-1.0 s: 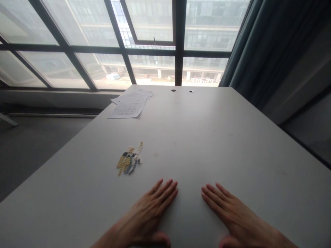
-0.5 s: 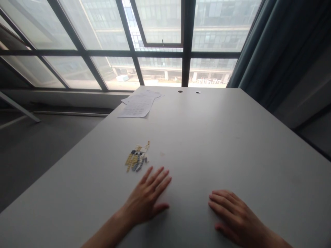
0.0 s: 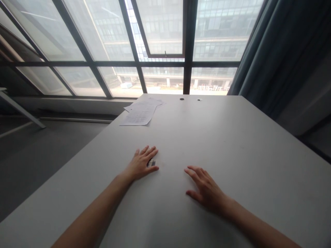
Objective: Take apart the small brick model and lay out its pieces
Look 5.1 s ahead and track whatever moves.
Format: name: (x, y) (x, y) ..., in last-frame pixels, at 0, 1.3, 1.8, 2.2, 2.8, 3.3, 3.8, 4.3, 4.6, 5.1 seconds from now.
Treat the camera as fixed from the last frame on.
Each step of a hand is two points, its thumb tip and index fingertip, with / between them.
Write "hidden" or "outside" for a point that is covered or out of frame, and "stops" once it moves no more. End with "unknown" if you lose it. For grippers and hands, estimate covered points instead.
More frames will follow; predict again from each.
pile of small mixed bricks: (152, 163) (188, 159) (189, 156) (190, 155) stops
long narrow tan brick strip: hidden hidden hidden hidden (183, 168) (188, 176) (187, 179) (178, 177) stops
left hand: (159, 167)/(158, 151) (182, 162)/(183, 154) (178, 161)/(180, 159) (172, 163)/(178, 153) (181, 172)/(182, 161) (188, 184)/(189, 170) (188, 183)/(189, 170) (178, 183)/(178, 175) (179, 182)/(177, 174) (178, 163)/(182, 154)
right hand: (189, 191)/(185, 171) (191, 168)/(192, 153) (187, 174)/(183, 165) (184, 178)/(180, 167) (190, 168)/(186, 165) (188, 178)/(189, 181) (188, 180)/(185, 173) (191, 175)/(190, 169) (191, 176)/(189, 170) (191, 176)/(188, 172)

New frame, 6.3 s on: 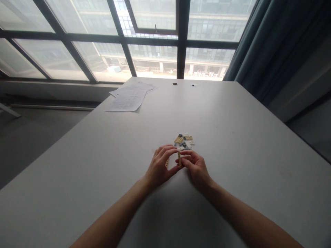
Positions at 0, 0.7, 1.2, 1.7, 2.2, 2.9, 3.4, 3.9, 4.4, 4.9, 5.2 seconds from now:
long narrow tan brick strip: (179, 159) (179, 158) (172, 162) (170, 163) stops
wide long tan plate: (178, 140) (178, 140) (178, 140) (178, 140) (178, 140) (178, 140) (178, 140) (176, 138) (173, 138) (171, 141) (167, 143)
left hand: (180, 164)/(179, 153) (178, 165)/(178, 152) (164, 168)/(169, 158) (165, 169)/(168, 158) (166, 170)/(168, 157) (166, 172)/(168, 156) (166, 171)/(168, 156) (165, 171)/(167, 157) (165, 171)/(167, 157) (165, 171)/(167, 157) (164, 164)/(162, 150)
right hand: (182, 159)/(181, 154) (180, 163)/(179, 151) (173, 166)/(168, 158) (171, 168)/(170, 157) (172, 166)/(170, 157) (178, 150)/(177, 144) (177, 142)/(179, 139) (174, 142)/(175, 135) (176, 139)/(174, 134) (176, 141)/(171, 138) (169, 147)/(169, 141)

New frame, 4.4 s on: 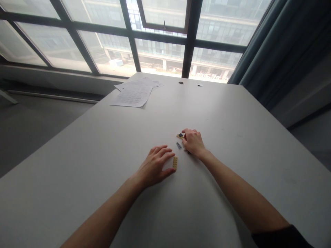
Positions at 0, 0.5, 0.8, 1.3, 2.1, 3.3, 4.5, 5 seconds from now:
wide long tan plate: (180, 137) (178, 140) (176, 142) (184, 163) (188, 165) (178, 161) (175, 163) (175, 163)
left hand: (174, 170)/(176, 156) (173, 170)/(176, 155) (173, 162)/(172, 148) (184, 170)/(184, 157) (182, 166)/(183, 164) (181, 168)/(175, 157) (174, 169)/(176, 158) (176, 168)/(178, 158)
right hand: (184, 138)/(182, 133) (184, 140)/(178, 137) (179, 145)/(179, 139) (186, 172)/(188, 160) (196, 161)/(195, 161) (189, 182)/(183, 175) (183, 176)/(176, 167) (183, 176)/(176, 168)

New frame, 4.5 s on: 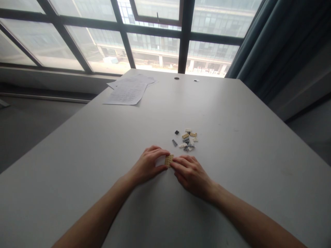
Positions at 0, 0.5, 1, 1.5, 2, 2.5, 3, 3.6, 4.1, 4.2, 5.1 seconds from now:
small tan plate: (193, 134) (193, 134) (193, 134) (193, 134) (194, 133) (193, 134) (194, 135) (189, 156) (191, 159) (191, 160) (189, 158)
left hand: (167, 166)/(170, 155) (169, 166)/(171, 155) (170, 165)/(172, 156) (170, 165)/(171, 154) (167, 162)/(169, 154) (167, 161)/(169, 154) (166, 159)/(169, 153) (190, 161)/(188, 155) (189, 162)/(191, 157) (189, 162)/(192, 157) (188, 161)/(189, 156)
right hand: (176, 173)/(169, 165) (176, 173)/(169, 166) (176, 173)/(169, 166) (181, 166)/(177, 159) (194, 135)/(192, 133) (191, 135)/(191, 135) (193, 135)/(194, 135) (191, 158)/(192, 156) (191, 158)/(187, 159) (191, 159)/(188, 161) (189, 162)/(190, 158)

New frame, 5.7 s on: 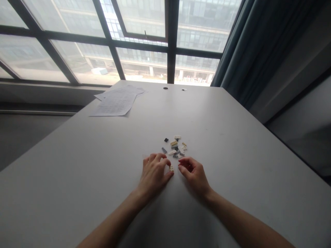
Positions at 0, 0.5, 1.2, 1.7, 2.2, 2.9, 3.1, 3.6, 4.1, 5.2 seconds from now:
small tan plate: (172, 169) (171, 168) (172, 169) (172, 169) (172, 169) (172, 169) (172, 169) (172, 169) (172, 169) (191, 150)
thick tan brick: (174, 144) (174, 144) (173, 144) (176, 156) (176, 161) (176, 159) (174, 161) (172, 162) (165, 154) (173, 168)
left hand: (171, 171)/(170, 167) (171, 169)/(171, 166) (159, 156)/(161, 155) (171, 164)/(171, 154) (172, 164)/(175, 163) (169, 163)/(172, 157) (172, 166)/(175, 155) (172, 166)/(176, 155) (164, 160)/(164, 150) (173, 172)/(176, 157)
right hand: (180, 166)/(179, 163) (179, 169)/(175, 165) (173, 143)/(173, 141) (181, 153)/(177, 153) (181, 158)/(178, 162) (175, 166)/(179, 161) (174, 167)/(177, 163) (174, 165)/(175, 163) (173, 172)/(170, 165) (191, 152)/(189, 148)

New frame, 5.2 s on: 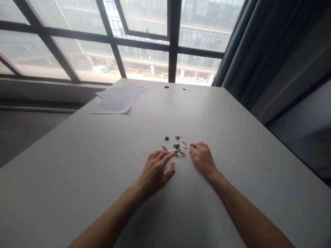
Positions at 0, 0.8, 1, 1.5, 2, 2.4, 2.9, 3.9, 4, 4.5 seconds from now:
small gray brick piece: hidden (177, 153) (178, 152) (174, 146) (177, 164) (180, 179) (178, 180) (180, 181) (179, 182) (172, 181)
small gray brick piece: hidden (183, 153) (183, 152) (186, 148) (184, 159) (185, 178) (183, 180) (182, 181) (182, 182) (174, 181)
left hand: (172, 169)/(176, 155) (175, 155)/(178, 156) (177, 154)/(177, 156) (174, 148)/(173, 147) (174, 163)/(178, 159) (178, 186)/(182, 183) (178, 185)/(177, 182) (158, 162)/(160, 160) stops
right hand: (191, 151)/(189, 147) (185, 154)/(184, 153) (185, 153)/(184, 153) (186, 149)/(186, 149) (186, 158)/(185, 159) (189, 180)/(188, 180) (185, 182)/(183, 179) (182, 185)/(179, 179) (181, 185)/(178, 180) (174, 185)/(171, 179)

